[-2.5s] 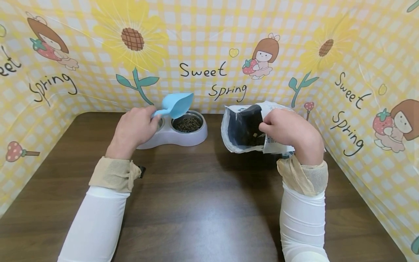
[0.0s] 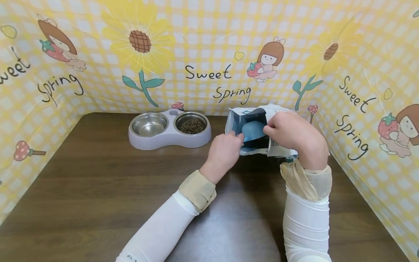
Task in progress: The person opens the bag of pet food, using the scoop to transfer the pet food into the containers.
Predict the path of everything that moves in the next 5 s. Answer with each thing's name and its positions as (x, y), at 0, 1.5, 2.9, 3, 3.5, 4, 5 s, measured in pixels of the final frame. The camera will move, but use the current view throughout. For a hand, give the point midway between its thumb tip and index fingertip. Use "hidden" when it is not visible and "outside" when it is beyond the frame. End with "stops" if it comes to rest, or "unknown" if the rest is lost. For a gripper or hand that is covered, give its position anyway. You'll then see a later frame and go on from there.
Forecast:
light blue plastic scoop: (251, 132) (249, 136) (240, 131) (238, 130) (233, 130) (220, 128) (163, 114)
left hand: (234, 141) (227, 143) (209, 136) (207, 135) (197, 133) (184, 132) (129, 123)

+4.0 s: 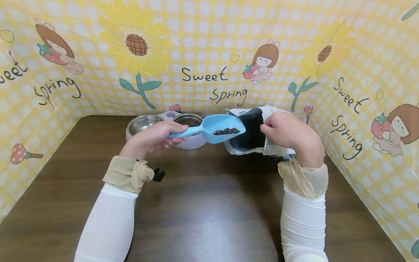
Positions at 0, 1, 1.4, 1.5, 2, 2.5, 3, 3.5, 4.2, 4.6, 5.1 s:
light blue plastic scoop: (217, 129) (160, 116) (137, 114) (134, 114) (131, 116) (130, 118) (130, 119) (130, 119) (131, 120) (135, 121) (136, 121)
left hand: (181, 134) (126, 125) (106, 126) (102, 127) (102, 128) (102, 127) (104, 129) (106, 130) (106, 128) (111, 130) (112, 128)

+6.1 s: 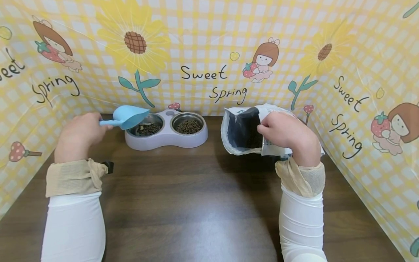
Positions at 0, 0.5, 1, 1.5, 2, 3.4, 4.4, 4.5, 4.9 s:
light blue plastic scoop: (128, 117) (129, 114) (139, 113) (166, 122) (211, 136) (247, 131) (246, 136) stops
left hand: (100, 127) (100, 126) (109, 123) (130, 130) (175, 139) (227, 138) (228, 145) stops

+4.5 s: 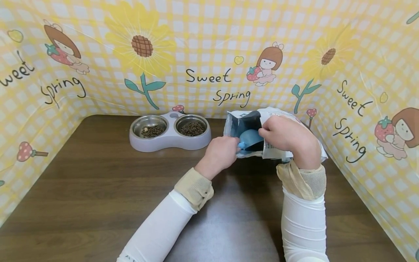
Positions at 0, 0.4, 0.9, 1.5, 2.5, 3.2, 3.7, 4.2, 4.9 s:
light blue plastic scoop: (249, 140) (249, 140) (248, 141) (248, 140) (246, 137) (245, 136) (245, 136) (245, 136) (241, 135)
left hand: (232, 148) (232, 149) (230, 149) (228, 147) (220, 144) (216, 144) (217, 145) (217, 143) (207, 140)

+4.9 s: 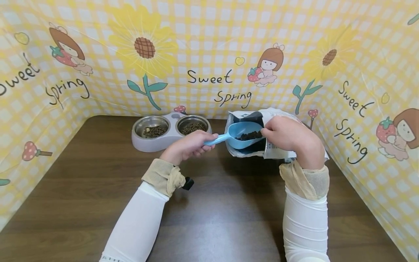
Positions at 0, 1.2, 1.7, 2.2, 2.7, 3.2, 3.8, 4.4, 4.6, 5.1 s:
light blue plastic scoop: (242, 135) (209, 126) (190, 121) (171, 117) (157, 116) (146, 117) (140, 119) stops
left hand: (208, 141) (172, 134) (156, 129) (139, 128) (124, 129) (115, 130) stops

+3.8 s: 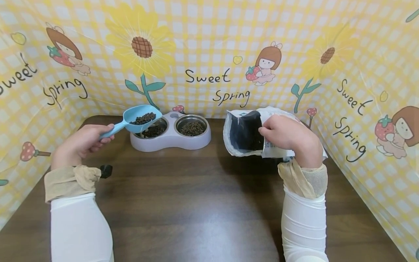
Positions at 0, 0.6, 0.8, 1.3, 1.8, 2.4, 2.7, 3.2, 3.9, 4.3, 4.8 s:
light blue plastic scoop: (138, 119) (137, 120) (137, 120) (137, 121) (140, 123) (134, 122) (134, 122) (133, 121) (134, 121) (135, 118) (115, 104)
left hand: (109, 132) (109, 133) (111, 133) (112, 132) (114, 132) (110, 126) (108, 124) (107, 124) (107, 127) (108, 126) (90, 116)

